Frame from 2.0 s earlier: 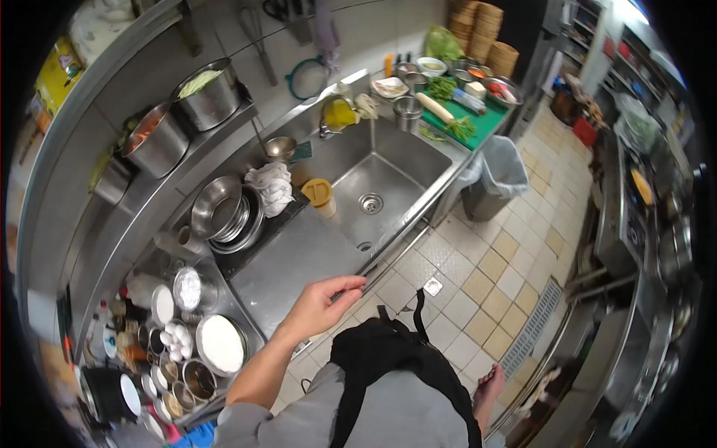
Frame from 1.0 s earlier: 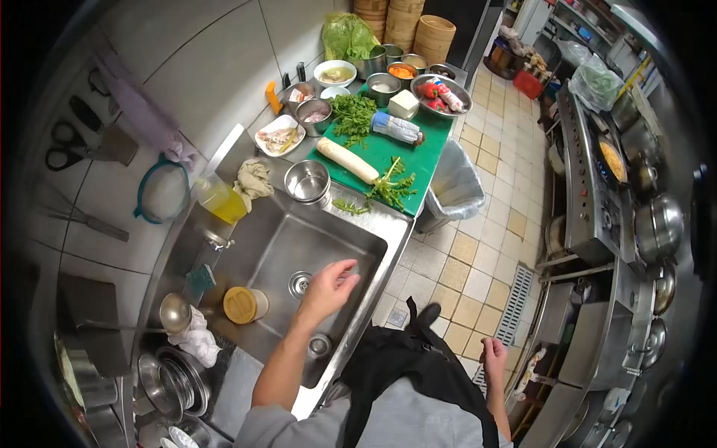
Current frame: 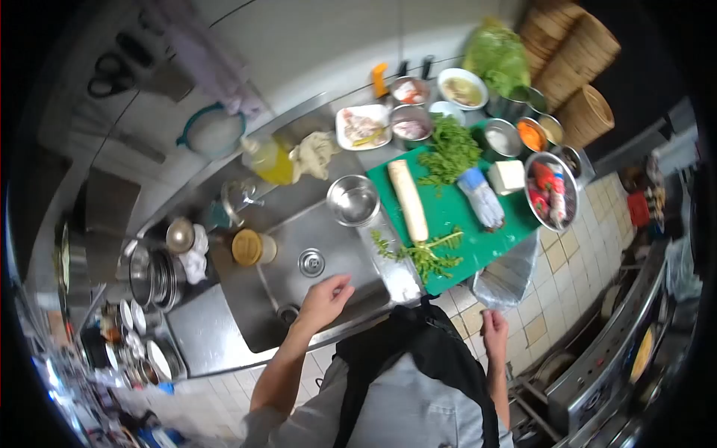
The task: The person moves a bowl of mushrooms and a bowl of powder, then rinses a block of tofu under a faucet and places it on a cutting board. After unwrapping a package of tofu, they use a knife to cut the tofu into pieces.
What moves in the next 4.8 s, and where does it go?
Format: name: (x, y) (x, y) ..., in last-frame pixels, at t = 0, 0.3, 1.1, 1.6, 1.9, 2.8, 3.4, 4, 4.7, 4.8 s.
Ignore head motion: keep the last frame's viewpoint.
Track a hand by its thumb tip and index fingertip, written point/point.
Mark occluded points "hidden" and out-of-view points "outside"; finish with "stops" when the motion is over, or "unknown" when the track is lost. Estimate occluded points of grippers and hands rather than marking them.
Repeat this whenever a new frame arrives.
empty steel cup (inner of a nested pair): (353, 199) (353, 199) (350, 213) (337, 219) (329, 235) (275, 261) (324, 243) (344, 206) (344, 183) (344, 183)
empty steel cup (outer of a nested pair): (355, 204) (355, 204) (354, 218) (342, 224) (361, 234) (378, 256) (428, 245) (429, 261) (411, 246) (406, 243)
white daikon radish with leaves: (408, 202) (408, 202) (406, 201) (429, 192) stops
left hand: (351, 287)/(347, 274) (349, 230)/(340, 213) (360, 238)/(349, 233) (350, 247)/(337, 240) (347, 265)/(334, 259) (262, 277)/(280, 269) (325, 271)/(314, 263) (351, 231)/(346, 223) (397, 276)/(392, 242) (396, 273)/(396, 256)
right hand: (486, 309)/(481, 313) (476, 306)/(475, 309) (405, 247)/(408, 212) (444, 220)/(437, 191) (430, 229)/(438, 201) (370, 279)/(387, 220) (453, 245)/(434, 229) (462, 245)/(432, 247) (443, 231)/(420, 238) (442, 230)/(418, 237)

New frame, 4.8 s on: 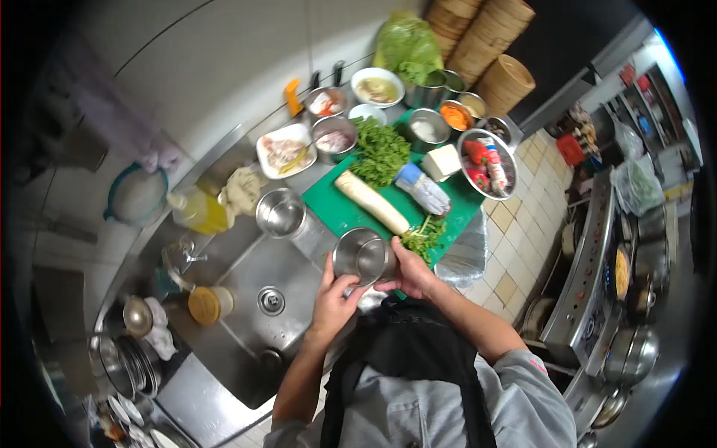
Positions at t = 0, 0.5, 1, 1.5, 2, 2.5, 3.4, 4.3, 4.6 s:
empty steel cup (outer of a nested pair): (363, 256) (369, 250) (371, 244) stops
left hand: (364, 290)/(358, 273) (363, 276)/(366, 261) (331, 285)/(303, 264) (344, 301)/(331, 286) (328, 316)/(313, 302) (352, 291)/(339, 279) (371, 260)/(342, 227) (356, 276)/(333, 251) (361, 295)/(336, 275)
right hand: (395, 234)/(372, 247) (497, 193)/(485, 191) (525, 144)/(519, 142) (507, 124)/(508, 120) (500, 127)/(496, 120) (506, 129)/(499, 122) (509, 145)/(507, 143) (521, 151)/(520, 146) (507, 139)/(506, 132)

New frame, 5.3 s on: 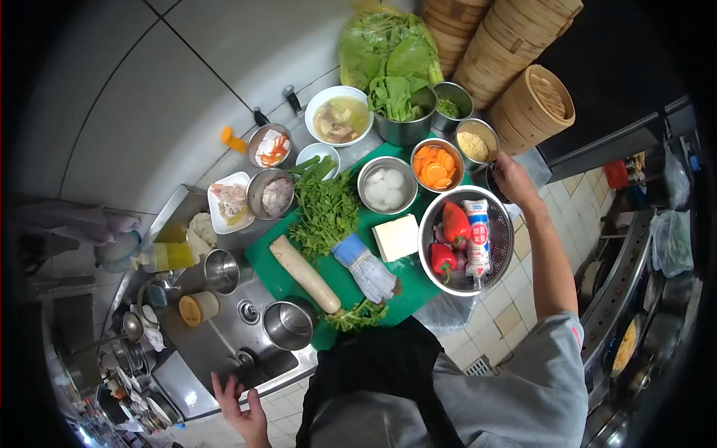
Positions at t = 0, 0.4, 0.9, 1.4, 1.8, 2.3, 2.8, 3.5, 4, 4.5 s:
steel cup of sliced mushrooms: (501, 181) (501, 179) (501, 179) (524, 181) (497, 217) (349, 299) (243, 368) (237, 379) (208, 427) outside
steel cup of yellow powder: (475, 143) (474, 141) (475, 141) (475, 141) (475, 141) (475, 141) (475, 140) (520, 157) (419, 235) (245, 360)
left hand: (251, 389)/(231, 376) (243, 387)/(230, 377) (243, 378)/(236, 367) (243, 363)/(235, 352) (426, 314)/(421, 260) (346, 347)/(332, 337) (273, 391)/(251, 393) (261, 400)/(247, 405) (244, 445)/(224, 446) outside
right hand: (496, 167)/(492, 155) (491, 164)/(484, 156) (527, 177)/(533, 166) (537, 191)/(536, 182) (528, 214)/(519, 185) (483, 168)/(474, 157) (488, 140)/(491, 142) (539, 164)/(541, 150) (465, 236)/(465, 186) (266, 366)/(249, 333)

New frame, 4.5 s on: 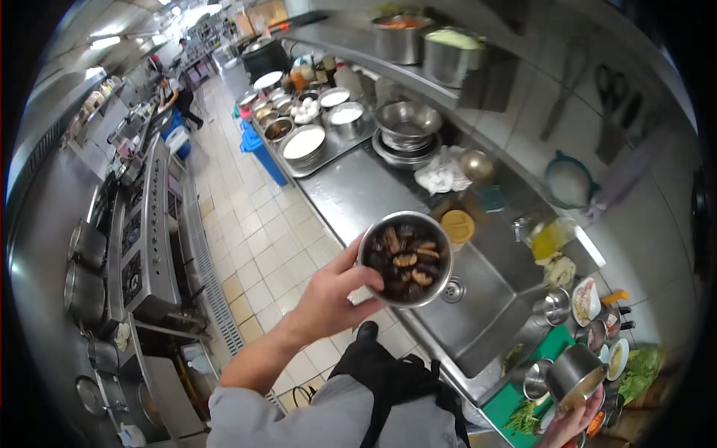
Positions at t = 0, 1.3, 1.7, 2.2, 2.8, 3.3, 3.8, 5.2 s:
steel cup of sliced mushrooms: (404, 259) (333, 38) (350, 27) (349, 26) (313, 23) (312, 17) hidden hidden
steel cup of yellow powder: (576, 379) (473, 256) (417, 214) (399, 200) (390, 187) (369, 139) (328, 37) hidden
left hand: (386, 301)/(380, 286) (332, 63)/(317, 52) (348, 39)/(340, 30) (350, 34)/(341, 26) (318, 27)/(310, 23) (338, 139)/(352, 124) (314, 52)/(314, 45) (395, 213)/(419, 206)
right hand: (582, 398)/(597, 381) (492, 264)/(501, 250) (435, 228)/(446, 216) (415, 213)/(426, 201) (407, 196)/(415, 186) (391, 160)/(401, 147) (392, 167)/(403, 153) (421, 438)/(425, 431)

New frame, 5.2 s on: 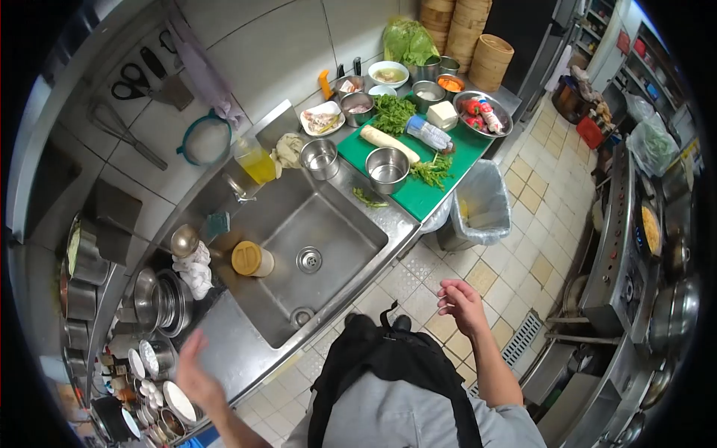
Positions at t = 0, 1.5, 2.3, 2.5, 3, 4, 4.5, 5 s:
left hand: (192, 353)/(186, 329) (351, 207)/(342, 199) (406, 111)/(395, 108) (425, 101)/(417, 95) (389, 106)/(386, 104) (259, 84)/(257, 81) (342, 62)/(344, 61) (337, 65)/(336, 66)
right hand: (448, 284)/(440, 282) (424, 160)/(420, 160) (456, 139)/(452, 138) (466, 150)/(463, 150) (476, 151)/(472, 151) (454, 156)/(448, 160) (469, 164)/(464, 167) (480, 178)/(476, 182)

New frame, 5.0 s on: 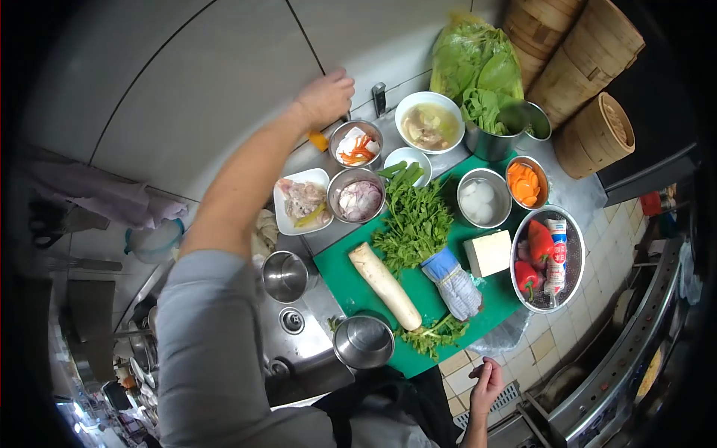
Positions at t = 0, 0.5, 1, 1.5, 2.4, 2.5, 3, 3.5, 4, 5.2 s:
empty steel cup (outer of a nested pair): (364, 342) (364, 342) (364, 342) (364, 342) (364, 342) (364, 342) (364, 342) (354, 305) stops
white daikon radish with leaves: (385, 287) (385, 287) (385, 287) (385, 287) (393, 292) (392, 291) (401, 274) stops
black-handled chef's knife: (345, 110) (215, 76) (395, 436) (467, 440) (562, 333) (561, 331) (552, 322) (539, 325) (545, 349) (560, 308)
left hand: (336, 104)/(336, 103) (116, 182)/(101, 136) (324, 445)/(313, 447) (337, 436)/(330, 428) (398, 273)/(347, 239) (395, 270)/(339, 239) (399, 259)/(350, 232) (329, 296)/(333, 280) (489, 281)/(492, 236) (493, 273)/(508, 233)
right hand: (488, 361)/(483, 357) (489, 351)/(483, 344) outside/(358, 390) (416, 447)/(438, 409) (532, 369)/(541, 347) (530, 366)/(539, 344) (519, 362)/(529, 340) (509, 371)/(518, 349) (511, 389)/(523, 372) (547, 318)/(547, 300)

